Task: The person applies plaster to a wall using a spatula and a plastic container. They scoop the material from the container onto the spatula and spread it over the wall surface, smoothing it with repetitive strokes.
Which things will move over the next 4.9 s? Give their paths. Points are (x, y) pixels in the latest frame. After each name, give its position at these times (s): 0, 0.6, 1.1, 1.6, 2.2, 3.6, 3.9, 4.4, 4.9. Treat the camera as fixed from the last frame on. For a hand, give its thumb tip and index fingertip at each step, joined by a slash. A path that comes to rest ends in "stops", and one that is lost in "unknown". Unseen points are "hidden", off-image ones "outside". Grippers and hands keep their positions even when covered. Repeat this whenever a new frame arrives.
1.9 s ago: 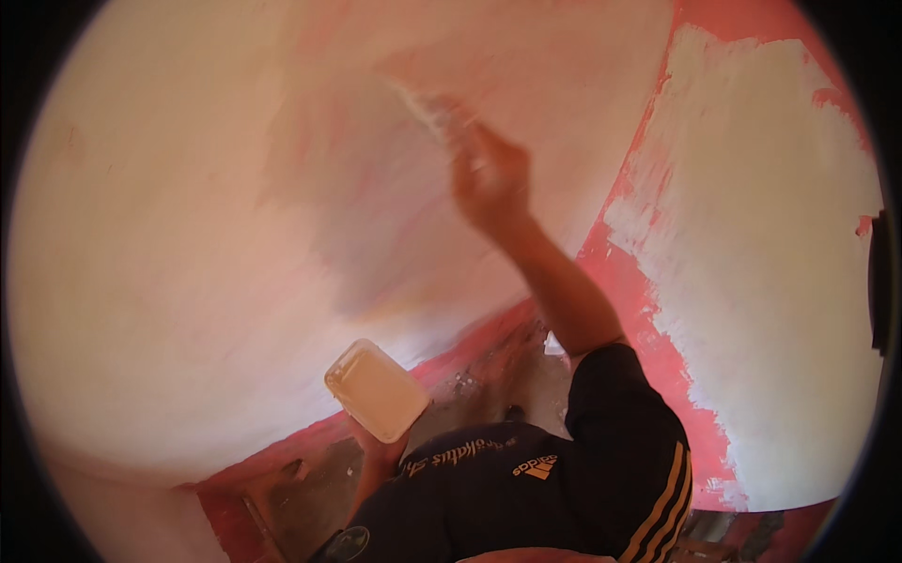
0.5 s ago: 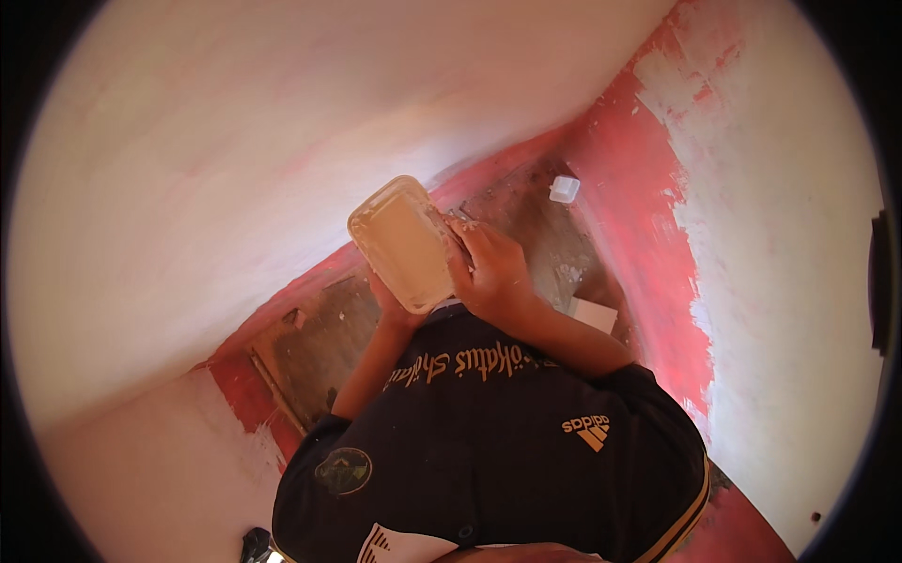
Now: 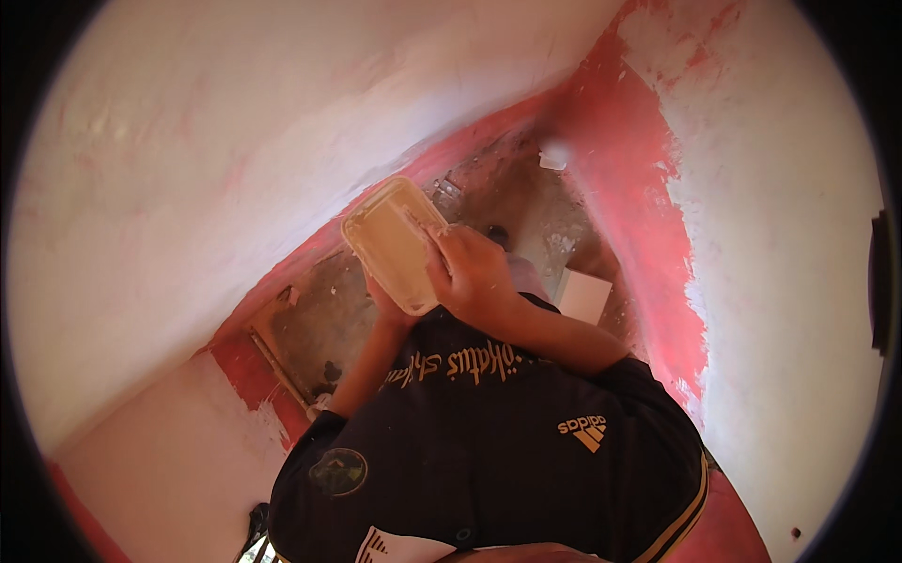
rectangular plastic plaster container: (397, 245) (327, 326) (308, 354) (324, 349) (312, 355) (273, 392) (271, 400) (264, 410) (275, 418)
plaster-covered red spatula: (421, 235) (337, 327) (315, 362) (327, 357) (308, 360) (280, 393) (273, 419) (265, 428) (275, 416)
left hand: (369, 251)/(401, 224) (298, 323)/(323, 305) (287, 348)/(305, 336) (301, 342)/(324, 328) (291, 346)/(314, 338) (251, 388)/(267, 377) (252, 396)/(266, 385) (245, 409)/(259, 395) (253, 411)/(269, 404)
right hand: (433, 255)/(429, 234) (347, 339)/(346, 321) (321, 370)/(320, 357) (334, 365)/(335, 353) (313, 368)/(316, 357) (294, 404)/(294, 398) (285, 430)/(290, 429) (276, 439)/(275, 432) (278, 422)/(273, 407)

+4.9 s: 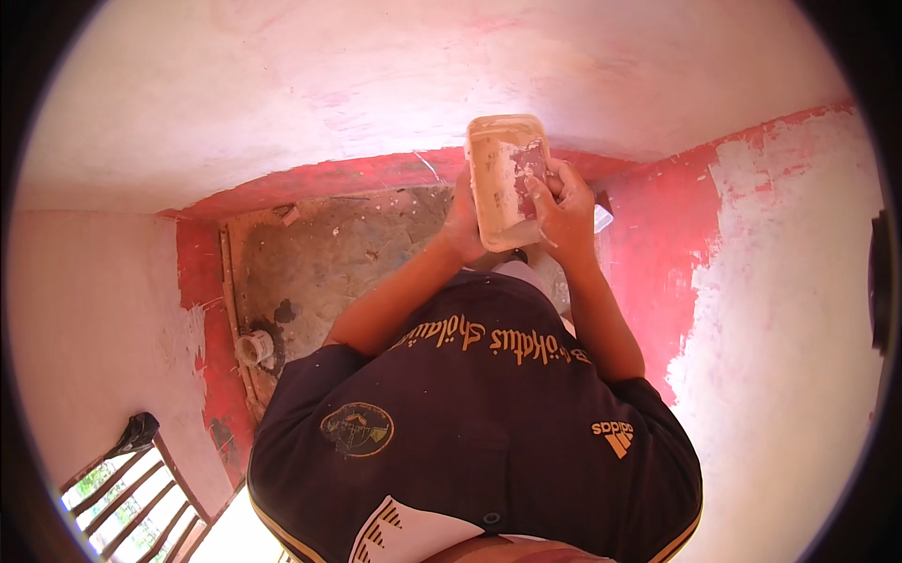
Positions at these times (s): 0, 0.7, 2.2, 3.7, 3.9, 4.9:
rectangular plastic plaster container: (509, 182) (568, 143) (526, 224) (133, 249) (163, 245) (701, 205)
plaster-covered red spatula: (520, 176) (616, 130) hidden hidden hidden hidden
left hand: (479, 153)/(529, 155) (537, 113)/(579, 118) (415, 242)/(489, 185) (162, 288)/(146, 239) (222, 299)/(189, 240) (677, 200)/(700, 172)
right hand: (531, 181)/(533, 162) (648, 131)/(637, 116) unknown

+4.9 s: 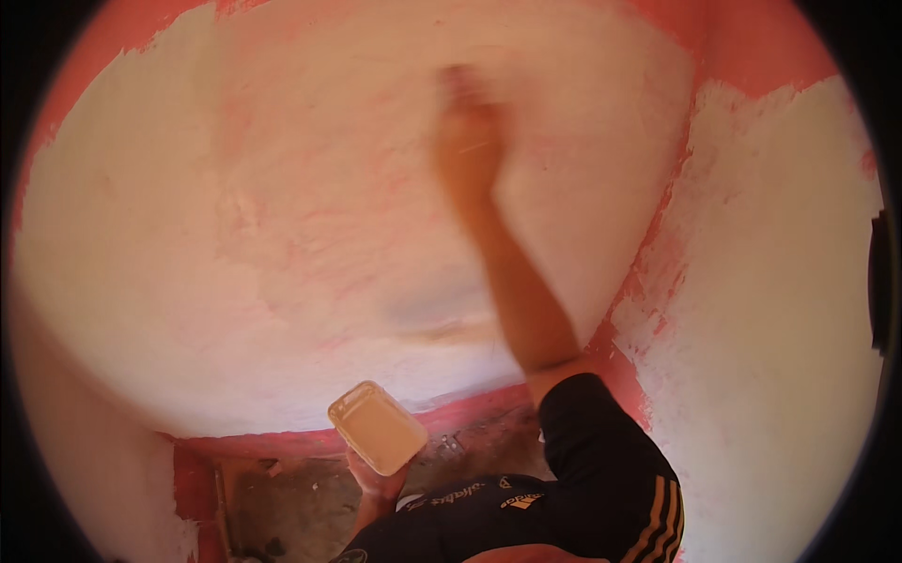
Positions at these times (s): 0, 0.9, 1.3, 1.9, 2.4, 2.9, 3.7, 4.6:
rectangular plastic plaster container: (378, 428) (216, 421) (203, 432) (189, 426) (237, 410) (281, 405) (382, 397) (465, 394)
plaster-covered red spatula: (461, 87) (187, 266) (143, 282) (135, 304) (443, 162) (462, 120) (671, 127) (603, 85)
left hand: (350, 433)/(372, 414) (207, 429)/(218, 414) (190, 434)/(203, 424) (198, 440)/(195, 420) (222, 414)/(237, 402) (268, 410)/(281, 396) (421, 412)/(392, 390) (504, 408)/(470, 388)
right hand: (450, 111)/(448, 75) (184, 271)/(173, 256) (155, 294)/(141, 281) (146, 315)/(132, 303) (437, 159)/(454, 169) (451, 136)/(459, 128) (664, 124)/(667, 113) (619, 129)/(617, 111)

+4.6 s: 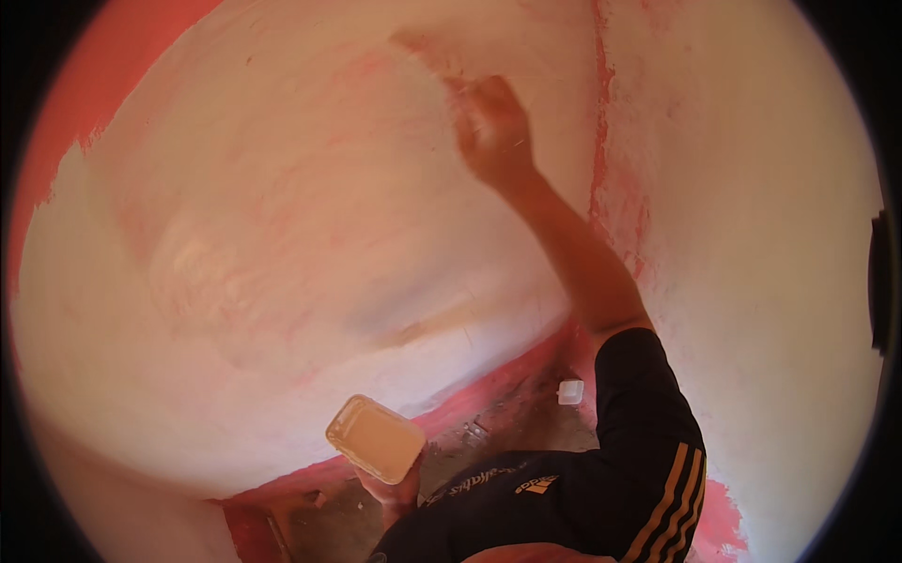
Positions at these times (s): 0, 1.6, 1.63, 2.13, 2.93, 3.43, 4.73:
rectangular plastic plaster container: (376, 439) (273, 465) (265, 464) (219, 475) (237, 456) (346, 395) (387, 371)
plaster-covered red spatula: (434, 59) (395, 203) (313, 230) (198, 370) (309, 332) (572, 139) (436, 231)
left hand: (419, 449)/(383, 431) (298, 478)/(277, 457) (287, 478)/(270, 458) (212, 482)/(219, 469) (237, 464)/(242, 451) (379, 410)/(362, 394) (416, 376)/(389, 364)
right hand: (476, 105)/(462, 84) (395, 227)/(397, 230) (334, 260)/(332, 256) (202, 380)/(202, 379) (318, 356)/(322, 342) (575, 150)/(579, 156) (436, 233)/(436, 230)

